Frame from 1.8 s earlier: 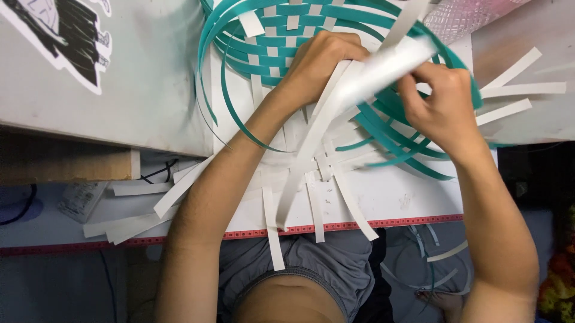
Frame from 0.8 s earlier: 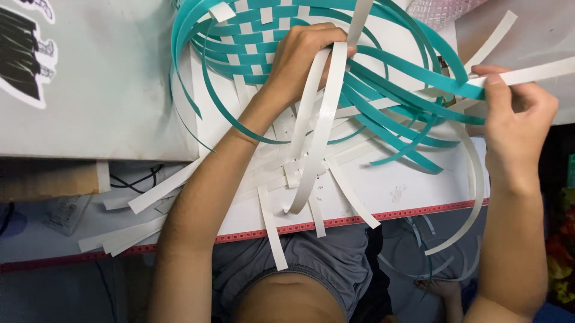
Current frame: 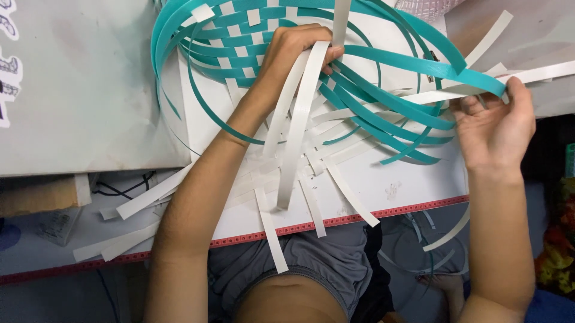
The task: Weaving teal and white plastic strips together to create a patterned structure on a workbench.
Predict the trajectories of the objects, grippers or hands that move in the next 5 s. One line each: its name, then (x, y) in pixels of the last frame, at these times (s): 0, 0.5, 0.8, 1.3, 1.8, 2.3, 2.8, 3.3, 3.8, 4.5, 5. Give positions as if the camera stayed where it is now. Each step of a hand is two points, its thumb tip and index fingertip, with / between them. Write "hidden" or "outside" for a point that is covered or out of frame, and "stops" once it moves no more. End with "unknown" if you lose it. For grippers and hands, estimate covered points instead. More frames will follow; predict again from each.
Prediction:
left hand: (343, 49)/(333, 62) (346, 54)/(331, 69) (349, 58)/(334, 69) (338, 69)/(345, 63) (352, 68)/(345, 64) (338, 69)/(344, 70) (337, 65)/(352, 68) (342, 61)/(348, 61) (351, 59)/(334, 58) (349, 58)/(317, 66) (348, 61)/(332, 75)
right hand: (509, 80)/(497, 85) (405, 97)/(403, 90) (384, 74)/(377, 71) (366, 61)/(361, 64) (375, 79)/(381, 78) (367, 79)/(357, 75) (356, 94)/(354, 92) (341, 81)/(354, 100) (345, 83)/(349, 86) (356, 71)/(351, 84) (354, 63)/(360, 59)

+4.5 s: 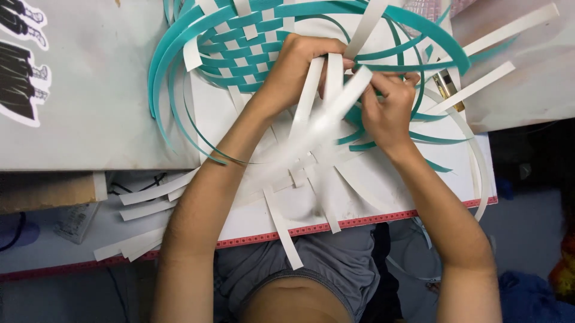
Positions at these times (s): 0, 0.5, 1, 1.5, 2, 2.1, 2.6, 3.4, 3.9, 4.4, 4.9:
left hand: (355, 65)/(323, 72) (354, 67)/(338, 81) (350, 72)/(361, 68) (358, 74)/(363, 73) (360, 61)/(358, 70) (358, 59)/(362, 61) (347, 59)/(354, 69) (359, 61)/(329, 70) (355, 60)/(355, 74) (350, 71)/(354, 73) (350, 61)/(352, 70)
right hand: (362, 77)/(357, 90) (360, 69)/(366, 65) (365, 65)/(385, 87) (352, 80)/(363, 79) (378, 79)/(373, 80) (373, 83)/(377, 80) (353, 180)/(348, 148) (388, 86)/(361, 86) (398, 59)/(445, 35) (410, 73)/(519, 72) (363, 79)/(373, 99)

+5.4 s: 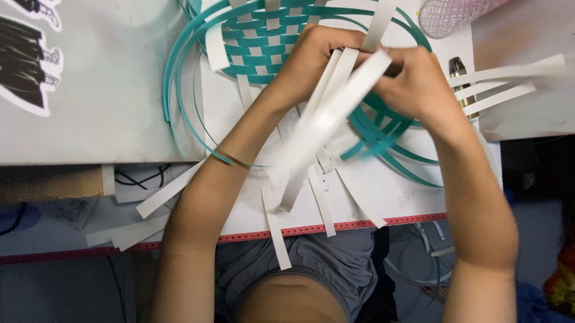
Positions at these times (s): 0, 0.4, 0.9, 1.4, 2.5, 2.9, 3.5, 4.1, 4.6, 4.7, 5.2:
teal and white woven strip basket: (314, 75) (316, 79) (321, 79) (325, 79) (329, 79) (325, 79) (327, 82) (323, 81) stops
left hand: (377, 58)/(367, 74) (325, 37)/outside (345, 28)/(367, 16) (327, 25)/(336, 31) (360, 69)/(335, 75) (350, 119)/(341, 108) (338, 140)/(324, 124) (372, 75)/(362, 67) (373, 73)/(367, 68) (371, 77)/(369, 73) (371, 66)/(389, 59)
right hand: (360, 75)/(372, 82) (356, 57)/(367, 75) (367, 59)/(380, 77) (357, 55)/(348, 62) (373, 37)/(378, 47) (381, 34)/(370, 45) (388, 30)/(374, 38) (385, 31)/(376, 31) (384, 37)/(379, 38) (385, 33)/(383, 38) (378, 34)/(379, 27)

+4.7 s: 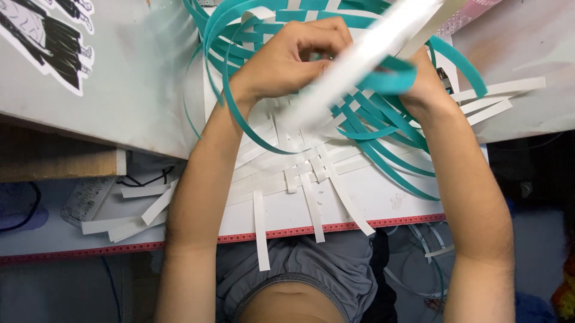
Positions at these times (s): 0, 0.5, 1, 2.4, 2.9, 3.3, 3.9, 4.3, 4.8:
teal and white woven strip basket: (313, 83) (311, 86) (307, 89) stops
left hand: (351, 75)/(350, 73) (353, 68)/(368, 61) (350, 64)/(351, 66) (340, 41)/(332, 45) (342, 53)/(344, 54) (342, 55)/(343, 55) (362, 75)/(364, 81) (355, 61)/(353, 73) (362, 72)/(363, 75)
right hand: (367, 42)/(366, 47) (360, 42)/(362, 37) (352, 56)/(366, 64) (353, 76)/(356, 79) (375, 74)/(367, 59) (388, 75)/(380, 73) (378, 81)/(381, 81) (409, 113)/(381, 89) (375, 86)/(373, 96)

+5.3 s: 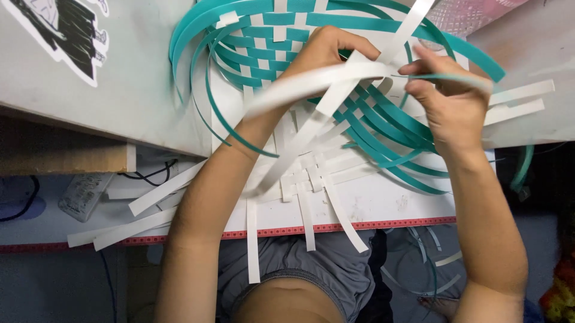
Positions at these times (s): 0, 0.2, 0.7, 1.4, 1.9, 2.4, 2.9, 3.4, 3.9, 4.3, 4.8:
left hand: (385, 74)/(383, 74) (385, 71)/(379, 69) (384, 69)/(379, 68) (364, 74)/(377, 79) (353, 62)/(373, 75) (368, 50)/(367, 52) (350, 38)/(350, 39) (362, 59)/(361, 60) (367, 58)/(375, 50) (362, 52)/(369, 58) (370, 62)/(381, 63)
right hand: (408, 79)/(414, 57) (409, 84)/(409, 81) (412, 125)/(390, 91) (397, 72)/(389, 83) (380, 65)/(383, 63) (379, 74)/(389, 83) (371, 58)/(392, 76) (381, 48)/(395, 61) (374, 58)/(379, 64) (371, 59)/(384, 66) (375, 56)/(390, 54)

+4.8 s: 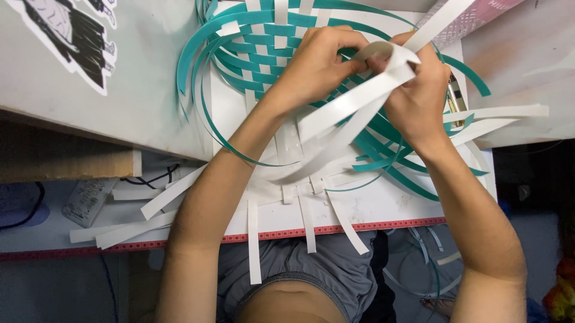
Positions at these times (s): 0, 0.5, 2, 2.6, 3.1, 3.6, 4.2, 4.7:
left hand: (368, 65)/(379, 66) (367, 55)/(358, 63) (367, 88)/(387, 73) (376, 66)/(387, 67) (382, 54)/(379, 64) (378, 58)/(379, 65) (380, 76)/(389, 76) (373, 68)/(376, 70)
right hand: (373, 59)/(387, 57) (393, 56)/(400, 75) (394, 45)/(393, 55) (398, 76)/(402, 79) (398, 85)/(399, 77) (400, 69)/(410, 81) (393, 92)/(397, 100) (431, 53)/(406, 72)

